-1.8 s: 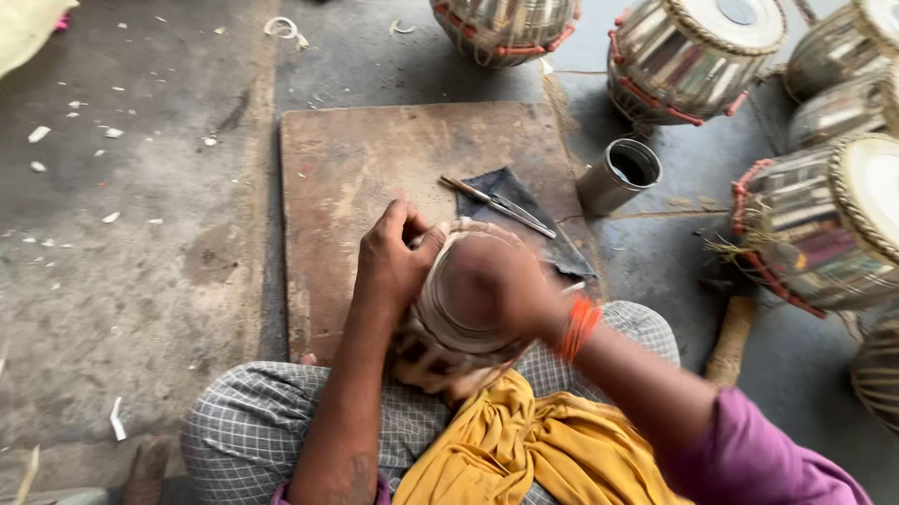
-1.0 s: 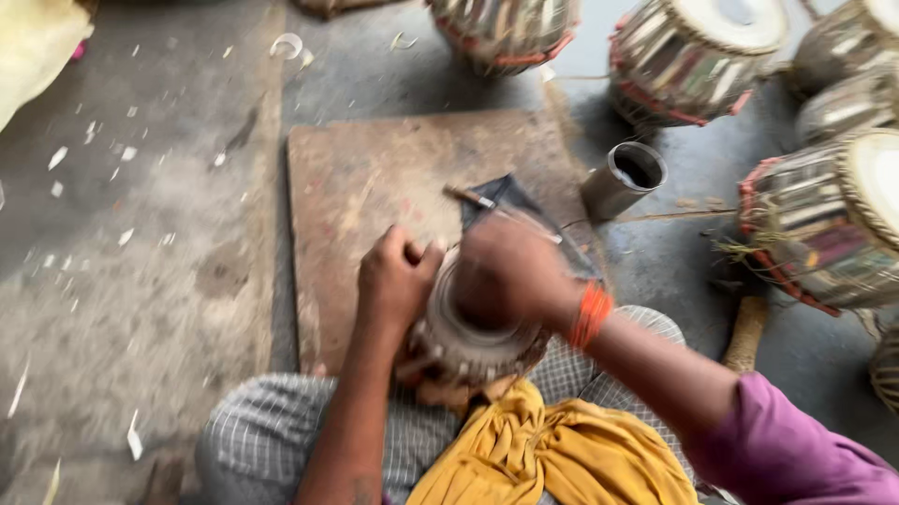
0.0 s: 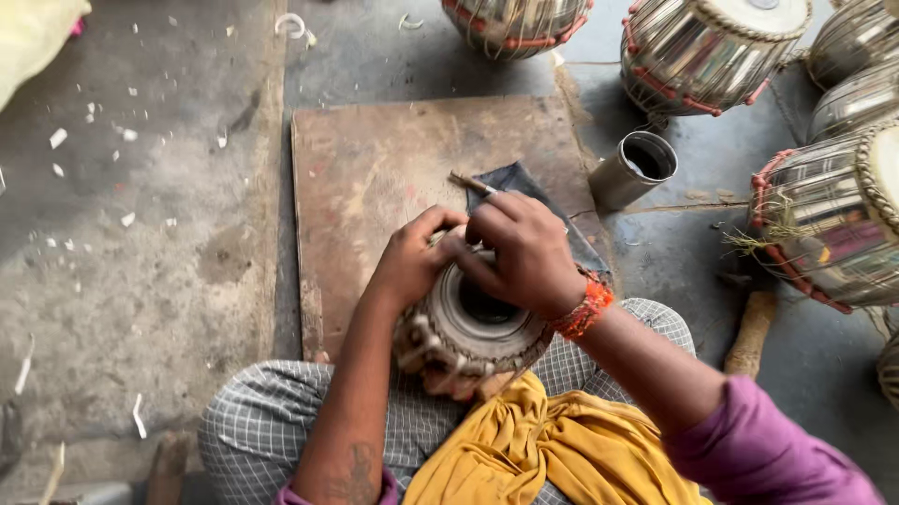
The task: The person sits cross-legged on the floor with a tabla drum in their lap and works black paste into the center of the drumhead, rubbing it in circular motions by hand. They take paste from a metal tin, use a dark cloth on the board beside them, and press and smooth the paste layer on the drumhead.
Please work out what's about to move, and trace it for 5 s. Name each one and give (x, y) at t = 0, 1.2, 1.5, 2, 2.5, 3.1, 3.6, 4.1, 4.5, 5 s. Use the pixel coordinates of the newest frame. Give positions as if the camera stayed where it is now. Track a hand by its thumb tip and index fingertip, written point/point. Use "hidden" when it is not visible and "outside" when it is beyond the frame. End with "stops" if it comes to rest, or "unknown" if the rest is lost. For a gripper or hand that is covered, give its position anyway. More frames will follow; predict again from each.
small tabla drum with braided rim: (472, 320) (492, 296) (488, 291) (472, 314) (473, 314) (477, 311) (495, 288) (482, 312) (480, 320) (493, 288)
left hand: (462, 230)/(461, 221) (470, 242)/(463, 222) (464, 237)/(463, 229) (468, 234)/(471, 216) (449, 226)/(436, 223) (462, 224)/(461, 220) (465, 230)/(440, 229) (465, 230)/(454, 233) (474, 235)/(475, 222) (466, 235)/(450, 222)
right hand: (471, 290)/(461, 272) (464, 377)/(449, 354) (450, 362)/(446, 341) (476, 289)/(486, 273) (491, 310)/(470, 281) (468, 250)/(492, 243) (482, 354)/(459, 342) (468, 340)/(464, 322) (475, 342)/(461, 313) (466, 358)/(451, 345)

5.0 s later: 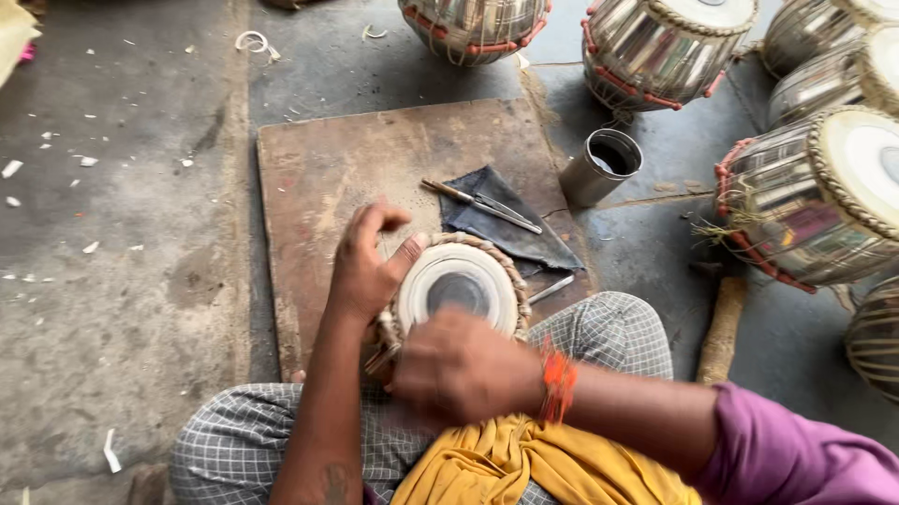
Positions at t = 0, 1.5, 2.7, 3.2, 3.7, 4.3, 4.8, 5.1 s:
small tabla drum with braided rim: (454, 292) (432, 325) (461, 297) (449, 317) (440, 324) (443, 320) (451, 291) (444, 315)
left hand: (422, 240)/(406, 227) (426, 247)/(428, 233) (423, 240)/(403, 231) (418, 241)/(395, 256) (423, 240)/(416, 241) (424, 238)/(426, 226) (412, 238)/(402, 231) (423, 242)/(432, 234)
right hand: (431, 366)/(412, 353) (438, 353)/(424, 334) (416, 349)/(430, 330) (417, 342)/(410, 315) (417, 327)/(421, 304) (447, 289)/(446, 269) (430, 366)/(424, 353) (440, 331)/(421, 311)

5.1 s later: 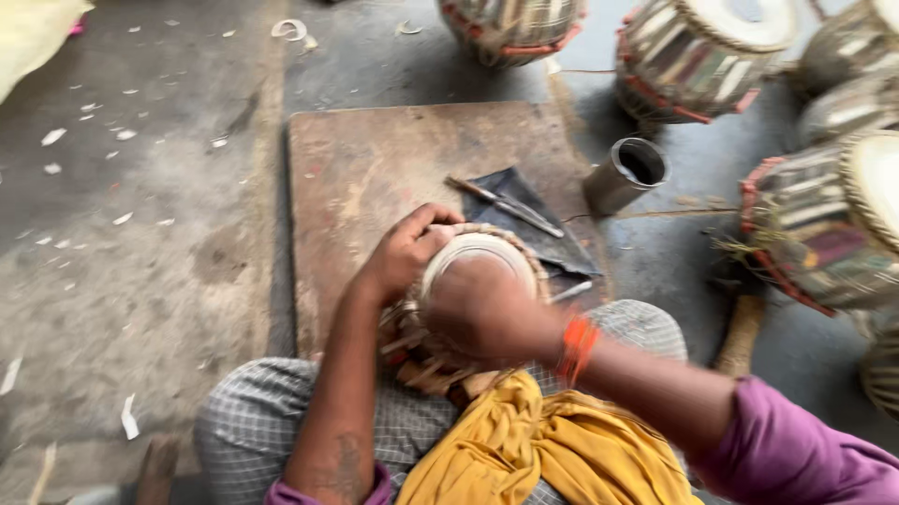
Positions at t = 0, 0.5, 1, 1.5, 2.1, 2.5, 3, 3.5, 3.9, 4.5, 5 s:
small tabla drum with braided rim: (466, 304) (470, 302) (468, 318) (480, 285) (481, 286) (484, 283) (464, 324) (475, 290) (474, 305) (474, 279) (475, 274)
black polishing stone: hidden hidden hidden hidden hidden hidden hidden hidden (538, 247) (516, 274) (516, 274)
wooden-handled metal knife: (504, 206) (504, 206) (504, 206) (504, 206) (504, 206) (504, 206) (504, 206) (504, 206) (504, 206) (497, 182) (469, 202)
dark folded cloth: (527, 223) (527, 223) (527, 223) (527, 223) (527, 223) (527, 223) (527, 223) (527, 223) (527, 223) (527, 223) (527, 202)
left hand: (452, 230)/(460, 225) (462, 238)/(463, 222) (431, 225)/(415, 234) (446, 230)/(437, 231) (445, 237)/(450, 234) (448, 232)/(430, 219) (445, 243)/(455, 225) (441, 233)/(435, 231) (448, 237)/(446, 232) (453, 221)/(445, 219) (453, 219)/(447, 218)
right hand: (462, 320)/(445, 298) (453, 307)/(459, 294) (446, 266)/(463, 255) (442, 320)/(456, 304) (430, 364)/(443, 344) (430, 379)/(452, 366) (450, 301)/(443, 280) (483, 262)/(475, 247) (525, 255)/(534, 246) (511, 209)/(514, 201) (499, 207)/(507, 201)

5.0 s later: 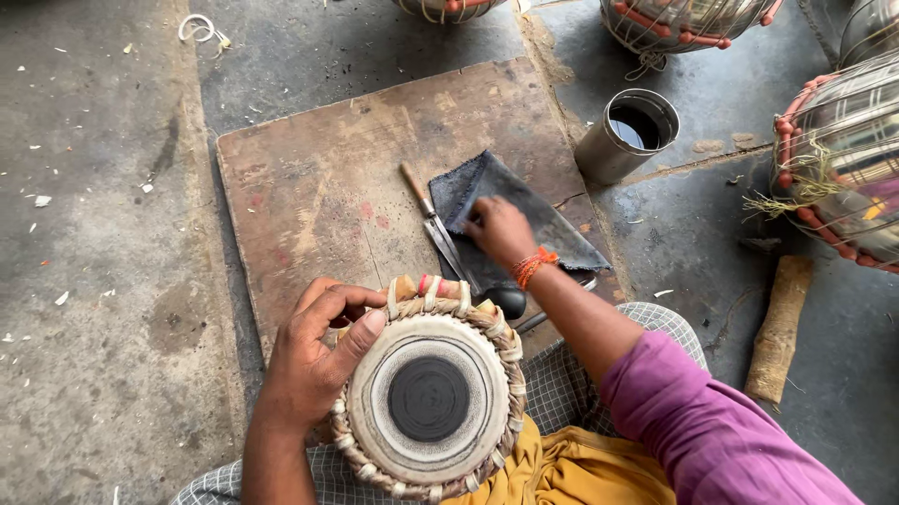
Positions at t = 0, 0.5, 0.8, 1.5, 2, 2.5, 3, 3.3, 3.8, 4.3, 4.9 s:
small tabla drum with braided rim: (428, 390) (428, 401) (427, 411) (423, 413) (426, 417) (428, 469) (420, 445) (421, 446) (425, 432) (408, 485) (421, 437)
left hand: (382, 317)/(382, 301) (383, 323)/(381, 309) (380, 332)/(378, 316) (376, 334)/(372, 318) (373, 343)/(387, 312) (401, 474)/(346, 417) outside/(418, 444) outside/(439, 463) outside/(402, 417) outside/(393, 480) (415, 331)/(433, 315)
right hand: (474, 220)/(484, 209) (531, 234)/(518, 198) (551, 260)/(524, 224) (533, 261)/(510, 232) (532, 254)/(515, 215) (538, 254)/(519, 229) (542, 249)/(532, 227) (541, 246)/(529, 225) (536, 256)/(521, 224) (548, 269)/(533, 251) outside/(444, 446)

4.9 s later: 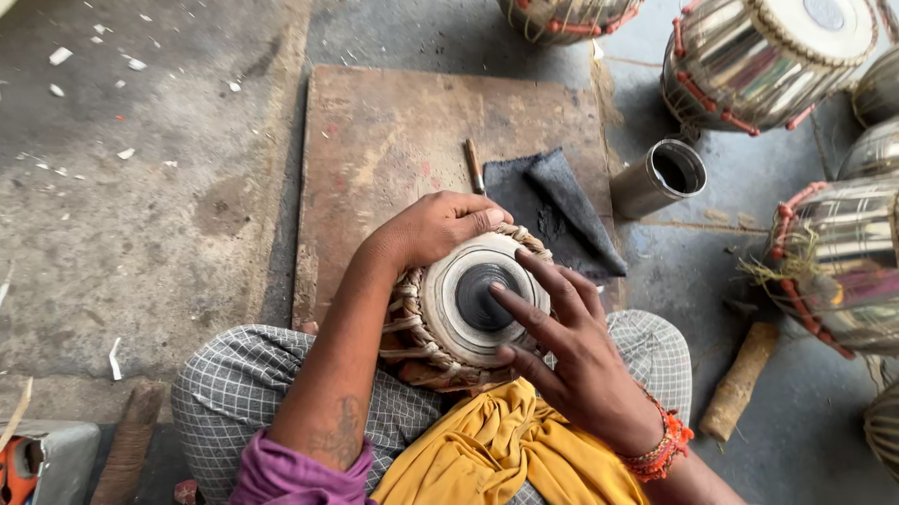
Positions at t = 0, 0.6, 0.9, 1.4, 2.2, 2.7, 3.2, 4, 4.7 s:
small tabla drum with braided rim: (471, 306) (462, 303) (458, 306) (461, 301) (459, 303) (456, 297) (458, 296) (453, 290) (452, 298)
left hand: (500, 215)/(505, 220) (487, 216)/(492, 221) (489, 231)/(489, 228) (486, 214)/(486, 198) (465, 212)/(469, 212) (470, 213)/(478, 211) (465, 214)/(460, 225) (465, 207)/(464, 222) (473, 213)/(474, 217)
right hand: (518, 350)/(511, 288) (478, 365)/(463, 295) (478, 370)/(468, 300) (483, 361)/(473, 292) (481, 343)/(482, 281) (469, 348)/(468, 282) (465, 357)/(465, 287) stops

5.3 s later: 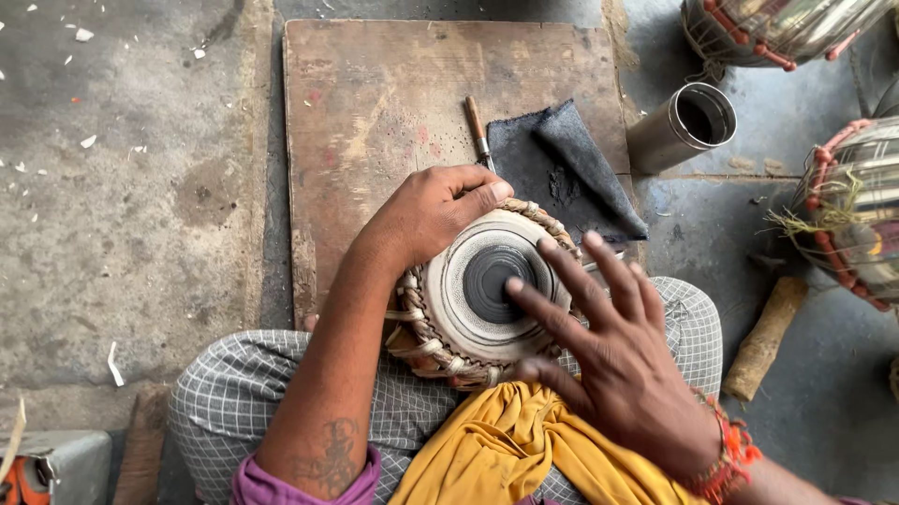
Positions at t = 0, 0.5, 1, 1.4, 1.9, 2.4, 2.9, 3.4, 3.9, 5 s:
left hand: (502, 189)/(500, 191) (466, 184)/(447, 187) (499, 192)/(505, 189) (485, 191)/(470, 189) (500, 195)/(508, 197) (502, 192)/(508, 196) (500, 199)/(504, 200) (486, 190)/(454, 195) (497, 191)/(505, 192) (491, 199)/(502, 196)
right hand: (510, 370)/(506, 285) (535, 360)/(526, 280) (507, 360)/(499, 277) (530, 352)/(524, 278) (532, 364)/(520, 283) (507, 374)/(499, 286) (504, 360)/(504, 280) (541, 284)/(558, 208) (512, 367)/(498, 284) (499, 351)/(495, 280)

